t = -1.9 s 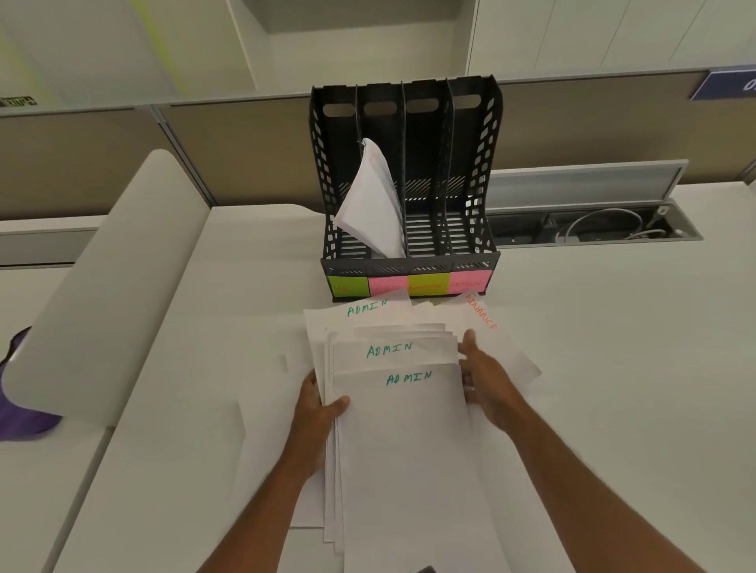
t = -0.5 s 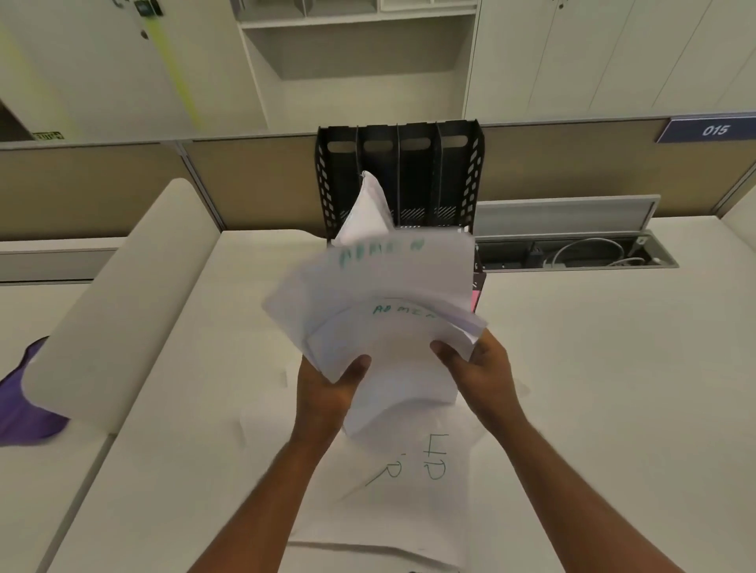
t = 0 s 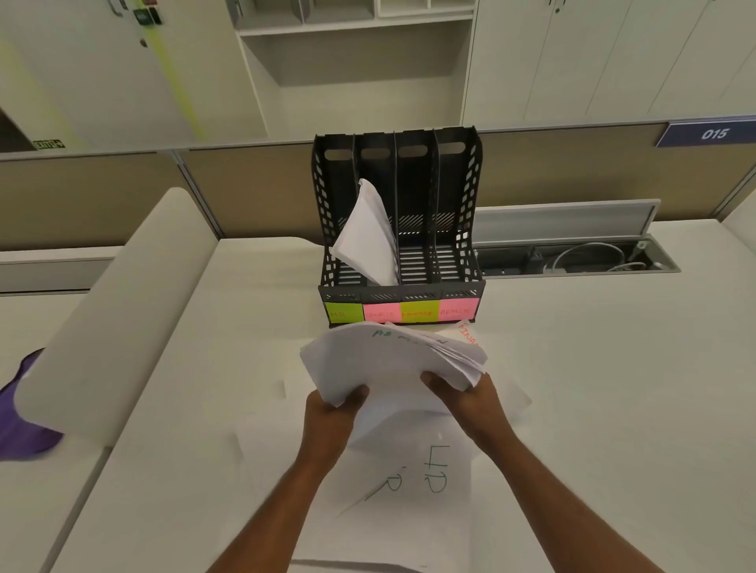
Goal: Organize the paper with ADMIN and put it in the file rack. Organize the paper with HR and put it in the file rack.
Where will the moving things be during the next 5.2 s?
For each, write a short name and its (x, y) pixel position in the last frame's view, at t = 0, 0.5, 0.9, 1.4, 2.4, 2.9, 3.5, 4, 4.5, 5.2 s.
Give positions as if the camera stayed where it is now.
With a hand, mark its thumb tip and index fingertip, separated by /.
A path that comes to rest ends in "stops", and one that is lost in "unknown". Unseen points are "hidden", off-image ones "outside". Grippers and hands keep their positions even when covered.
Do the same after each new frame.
ADMIN paper stack: (396, 372) (400, 333) (467, 224) (457, 206) (454, 245) stops
HR paper stack: (384, 487) (384, 487) (384, 487) (384, 487) (351, 461) (350, 458) (344, 479) (318, 468) (329, 489) (362, 470)
left hand: (366, 391)/(361, 374) (373, 318)/(372, 310) (460, 188)/(458, 200) (447, 184)/(465, 197) (319, 424)/(296, 393) (315, 402)/(321, 396) (307, 417)/(315, 398) (269, 428)/(269, 437) (267, 407)/(281, 402) (337, 405)/(340, 398)
right hand: (422, 374)/(428, 350) (455, 364)/(441, 357) (489, 254)/(490, 245) (464, 243)/(454, 245) (414, 423)/(411, 410) (435, 405)/(438, 388) (441, 409)/(430, 406) (457, 408)/(455, 407) (441, 452)/(457, 418) (398, 364)/(388, 363)

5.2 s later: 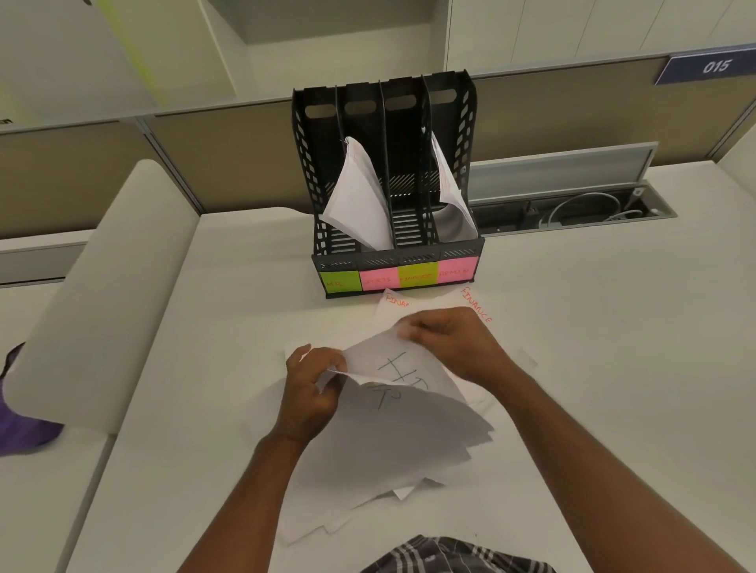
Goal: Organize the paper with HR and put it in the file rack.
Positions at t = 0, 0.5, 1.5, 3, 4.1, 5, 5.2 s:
HR paper stack: (378, 435) (335, 434) (389, 389) (384, 373) (402, 362) (425, 409) (431, 420)
left hand: (343, 374)/(345, 367) (287, 392)/(288, 370) (335, 368)/(341, 358) (340, 332)/(318, 306) (340, 355)/(349, 362) (346, 370)/(350, 365) (337, 364)/(339, 356)
right hand: (403, 328)/(392, 327) (442, 378)/(452, 367) (449, 299)/(451, 300) (420, 337)/(419, 330) (450, 334)/(446, 336) (477, 379)/(472, 379) (483, 395)/(478, 391)

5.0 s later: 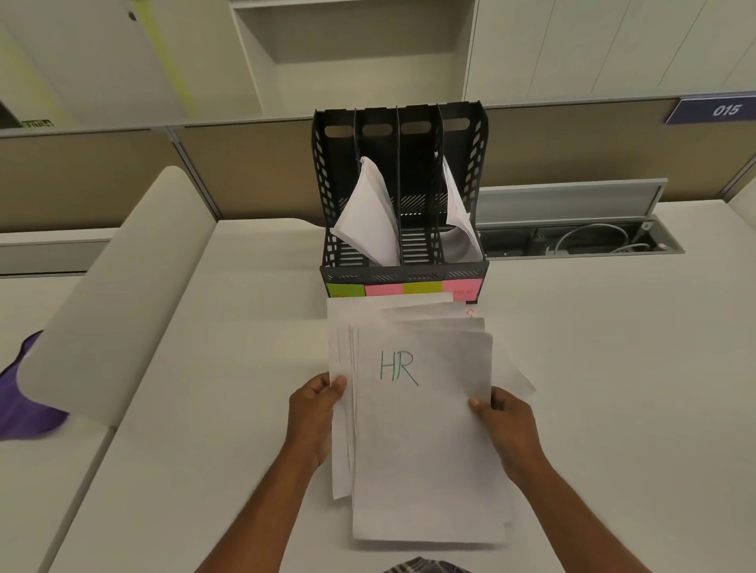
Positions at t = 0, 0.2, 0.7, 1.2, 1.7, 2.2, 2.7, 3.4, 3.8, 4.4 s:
HR paper stack: (419, 425) (425, 438) (419, 440) (420, 426) (418, 423) (425, 419) (416, 424) (418, 440) (406, 432) (412, 259)
left hand: (344, 381)/(349, 376) (336, 374)/(339, 367) (344, 370)/(347, 359) (330, 349)/(327, 334) (336, 357)/(350, 356) (327, 350)/(332, 349) (346, 364)/(351, 358) (351, 373)/(332, 361) (353, 395)/(355, 374) (372, 312)/(365, 285)
right hand: (473, 401)/(468, 400) (478, 417)/(474, 413) (471, 413)/(471, 409) (488, 412)/(486, 411) (478, 400)/(477, 398) (515, 402)/(518, 399) (478, 397)/(478, 395) (467, 401)/(465, 402) (454, 376)/(465, 370) (456, 296)/(456, 296)

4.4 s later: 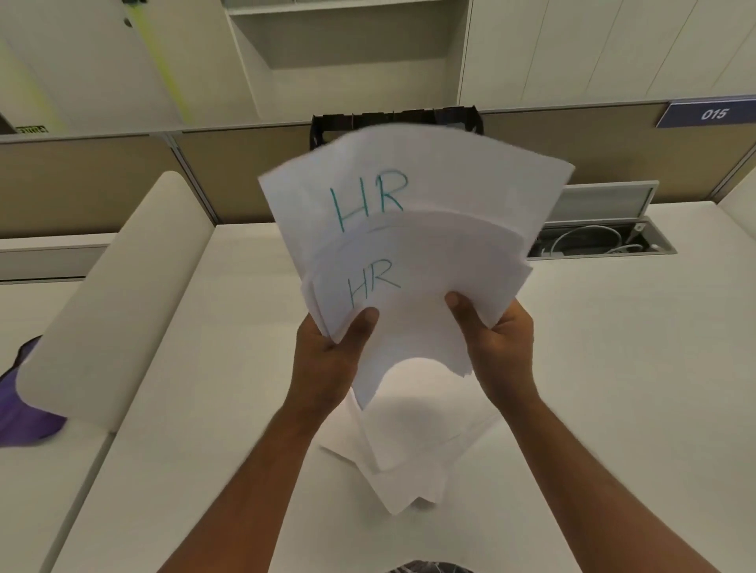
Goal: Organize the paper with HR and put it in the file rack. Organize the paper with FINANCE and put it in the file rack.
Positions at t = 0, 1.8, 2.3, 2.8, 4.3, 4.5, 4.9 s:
HR paper stack: (411, 260) (311, 171) (327, 183) (325, 213) stops
FINANCE paper stack: (413, 431) (413, 431) (413, 431) (413, 431) (444, 421) (441, 414) (437, 410)
right hand: (454, 296)/(455, 297) (352, 225)/(349, 204) (345, 241)/(341, 232) (402, 308)/(400, 294) (504, 395)/(500, 387) (497, 386)/(493, 380) (505, 364)/(502, 359)

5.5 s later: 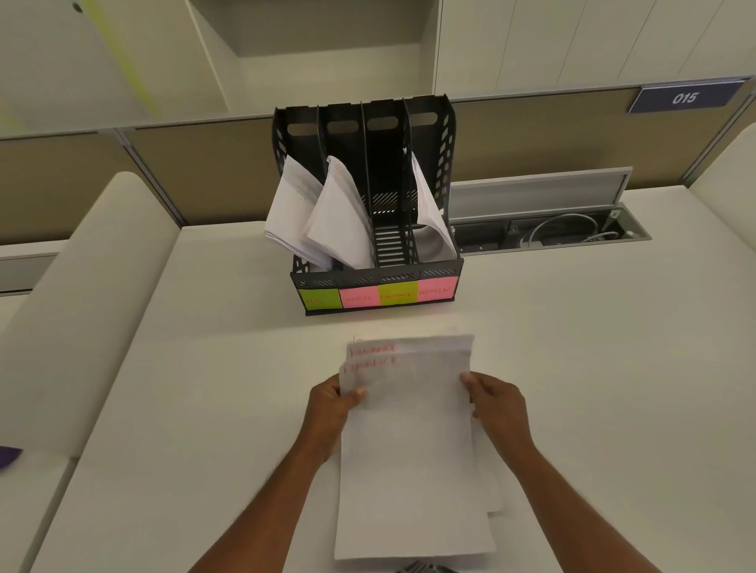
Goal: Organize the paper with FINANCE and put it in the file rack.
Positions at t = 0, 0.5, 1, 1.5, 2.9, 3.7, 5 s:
left hand: (360, 397)/(367, 381) (342, 405)/(351, 416) (348, 401)/(353, 402) (346, 416)/(348, 409) (310, 391)/(331, 381) (348, 390)/(346, 374) (370, 409)/(359, 385)
right hand: (473, 375)/(464, 381) (457, 381)/(457, 384) (475, 382)/(473, 378) (487, 372)/(479, 368) (439, 386)/(447, 388) (459, 377)/(450, 402) (441, 398)/(435, 390)

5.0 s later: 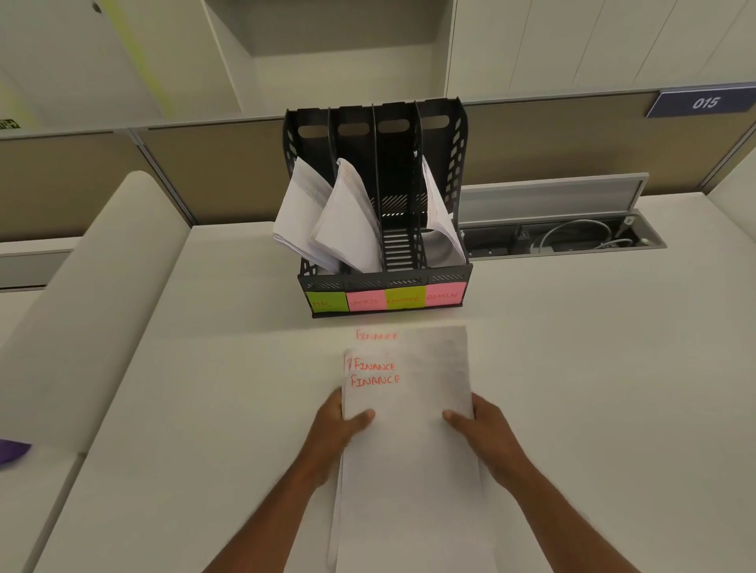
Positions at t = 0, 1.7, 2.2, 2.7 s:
FINANCE paper stack: (410, 455) (378, 158) (389, 193) (386, 215)
right hand: (447, 406)/(441, 397) (412, 235)/(408, 225) (400, 264)/(401, 258) (448, 241)/(438, 219)

